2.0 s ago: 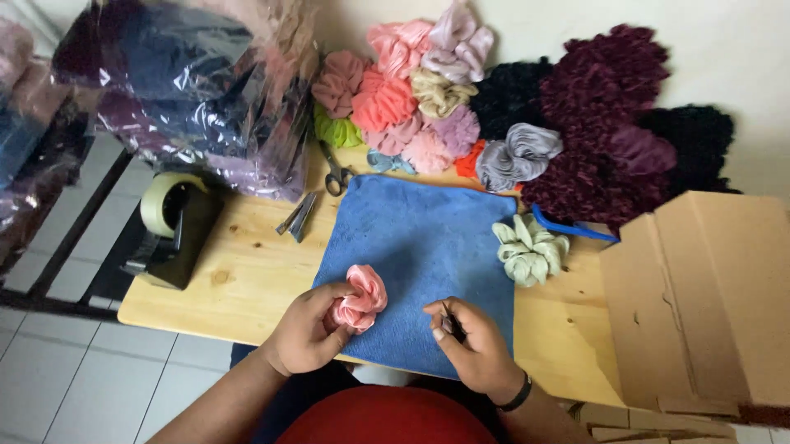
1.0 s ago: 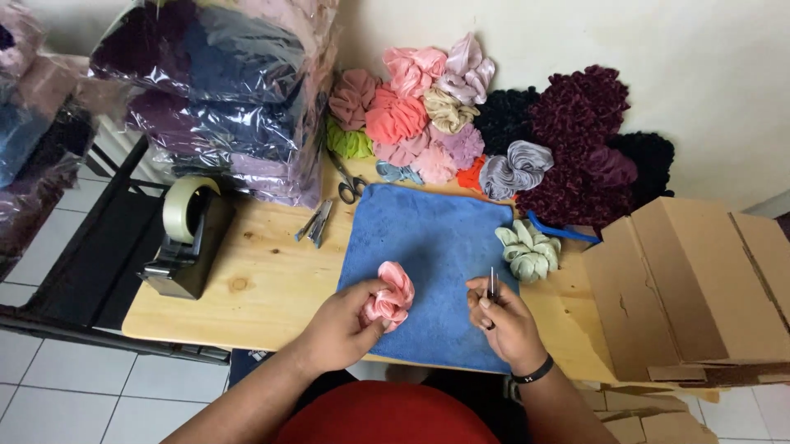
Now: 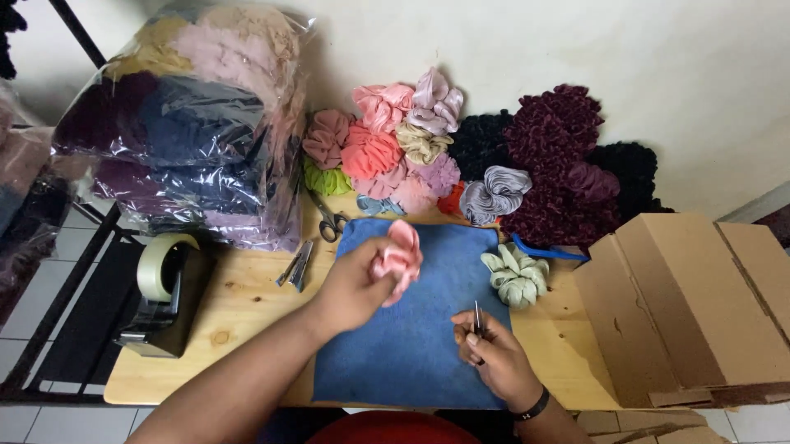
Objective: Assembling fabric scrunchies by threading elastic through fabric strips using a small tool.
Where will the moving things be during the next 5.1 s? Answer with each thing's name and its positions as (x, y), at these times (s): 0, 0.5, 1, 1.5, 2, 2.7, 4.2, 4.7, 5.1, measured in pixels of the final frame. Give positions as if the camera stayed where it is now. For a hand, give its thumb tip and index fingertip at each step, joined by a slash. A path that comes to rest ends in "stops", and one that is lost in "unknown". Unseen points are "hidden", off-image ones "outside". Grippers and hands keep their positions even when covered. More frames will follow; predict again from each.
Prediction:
pink satin scrunchie: (399, 261) (388, 246) (387, 251) (397, 250) (400, 255) (398, 249) (393, 252) (392, 244) (390, 239)
small black thread snips: (476, 327) (480, 325) (444, 272) (424, 255) (424, 255) (428, 256) (436, 250) (423, 266) (426, 257)
left hand: (397, 273)/(408, 258) (383, 266)/(396, 246) (395, 268)/(397, 243) (395, 274)/(411, 248) (396, 275)/(403, 244) (403, 282)/(404, 229) (380, 260)/(392, 232) (386, 254)/(396, 226) (385, 249)/(389, 213)
right hand: (468, 335)/(453, 321) (470, 332)/(456, 318) (427, 275)/(423, 267) (402, 258)/(407, 238) (408, 256)/(419, 264) (418, 254)/(414, 252) (424, 243)/(411, 237) (409, 265)/(402, 258) (406, 261)/(410, 245)

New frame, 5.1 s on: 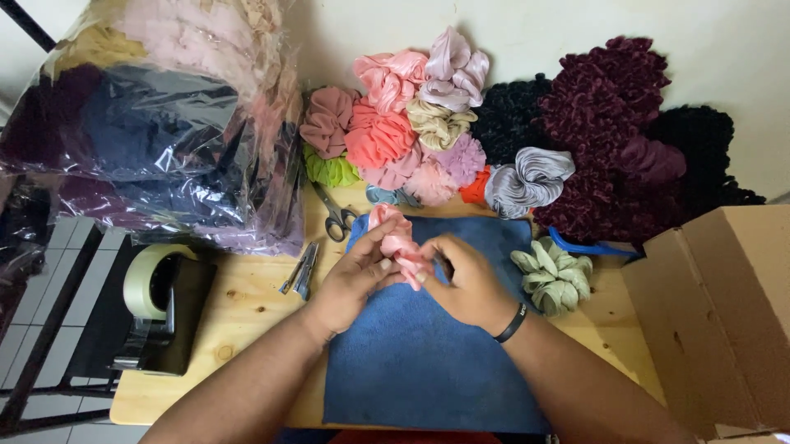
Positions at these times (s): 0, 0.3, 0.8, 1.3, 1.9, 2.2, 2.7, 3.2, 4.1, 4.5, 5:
pink satin scrunchie: (400, 245) (408, 251) (418, 255) (417, 258) (405, 285) (415, 282) (407, 268) (416, 291) (545, 266) stops
small black thread snips: (443, 265) (446, 264) (463, 246) (455, 252) (451, 264) (447, 260) (439, 283) (454, 281) (478, 279) (475, 268) (478, 267)
left hand: (394, 260)/(398, 215) (407, 277)/(406, 220) (417, 305)/(419, 242) (415, 302)/(418, 269) (411, 296)/(414, 261) (411, 302)/(410, 242) (413, 300)/(409, 246) (408, 291)/(420, 271) (407, 282)/(412, 266) (381, 195)/(373, 173) (405, 130)/(392, 94)
right hand: (420, 269)/(424, 252) (418, 271)/(428, 254) (443, 246)/(443, 244) (438, 252)/(434, 251) (421, 270)/(417, 245) (431, 259)/(425, 258) (414, 294)/(408, 271) (421, 271)/(417, 238) (463, 283)/(454, 260) (464, 274)/(463, 263) (470, 274)/(465, 267)

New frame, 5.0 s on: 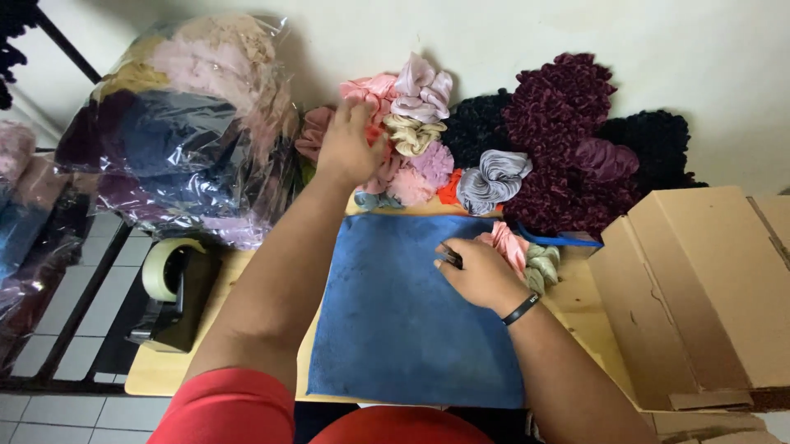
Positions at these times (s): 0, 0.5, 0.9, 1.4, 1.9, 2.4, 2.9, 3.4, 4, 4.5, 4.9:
pale lilac satin scrunchie: (422, 89) (422, 89) (418, 69) (407, 252) (421, 267) (420, 263) (418, 270) (413, 257) (424, 265) (409, 251) (411, 252)
small black thread snips: (451, 257) (448, 257) (448, 257) (450, 260) (443, 255) (465, 247) (451, 254) (462, 247) (463, 250) (442, 257) (456, 246)
left hand: (382, 138)/(370, 108) (390, 95)/(387, 58) (399, 61)/(401, 72) (389, 234)/(401, 230) (421, 284)/(421, 264) (404, 274)/(419, 263) (404, 287)/(422, 273) (372, 253)/(412, 242) (413, 277)/(414, 266) (403, 273)/(413, 241) (398, 275)/(402, 225)
right hand: (442, 262)/(439, 258) (436, 261)/(455, 270) (434, 263)/(445, 264) (428, 264)/(428, 227) (421, 254)/(422, 254) (445, 247)/(438, 230) (427, 265)/(426, 227) (441, 249)/(438, 235) (445, 250)/(444, 254) (437, 258)/(420, 237) (454, 244)/(439, 234)

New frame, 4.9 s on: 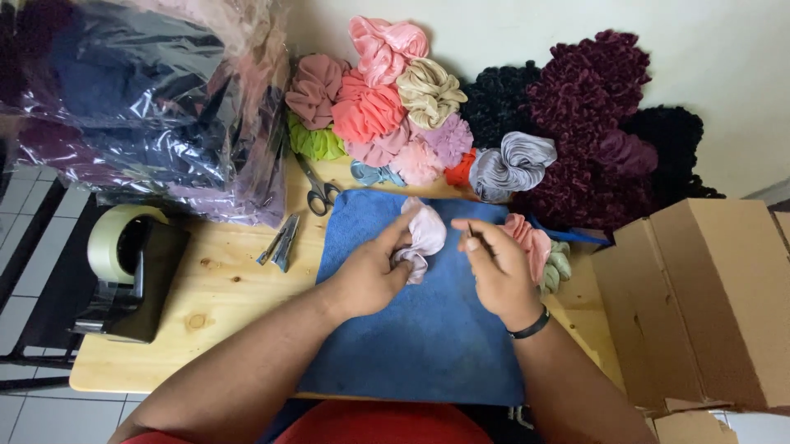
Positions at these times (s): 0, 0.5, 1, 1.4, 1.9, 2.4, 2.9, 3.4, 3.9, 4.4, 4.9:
pale lilac satin scrunchie: (420, 239) (419, 237) (420, 233) (427, 246) (419, 247) (424, 246) (417, 250) (429, 257) (409, 323) (398, 345) (400, 326)
small black thread snips: (475, 239) (462, 260) (457, 259) (466, 256) (457, 263) (460, 253) (454, 267) (463, 247) (451, 342) (467, 327) (432, 345)
left hand: (409, 267)/(415, 211) (432, 266)/(425, 222) (422, 256)/(430, 249) (431, 274)/(439, 266) (424, 287)/(439, 249) (432, 288)/(438, 243) (424, 273)/(424, 229) (420, 282)/(439, 230) (416, 354)/(426, 331) (389, 360)/(391, 306) (391, 341)/(411, 316)
right hand: (474, 237)/(456, 224) (441, 262)/(438, 233) (443, 256)/(425, 234) (445, 254)/(437, 235) (435, 261)/(429, 262) (436, 257)/(438, 248) (443, 264)/(428, 274) (446, 252)/(441, 240) (435, 338)/(420, 330) (454, 318)/(440, 313) (413, 350)/(407, 337)

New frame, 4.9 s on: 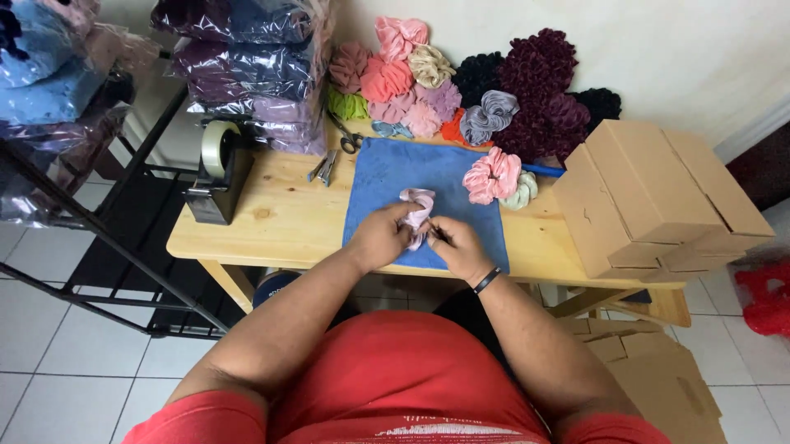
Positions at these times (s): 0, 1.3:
left hand: (409, 226)/(424, 207) (422, 240)/(425, 206)
right hand: (425, 238)/(421, 229) (434, 226)/(434, 219)

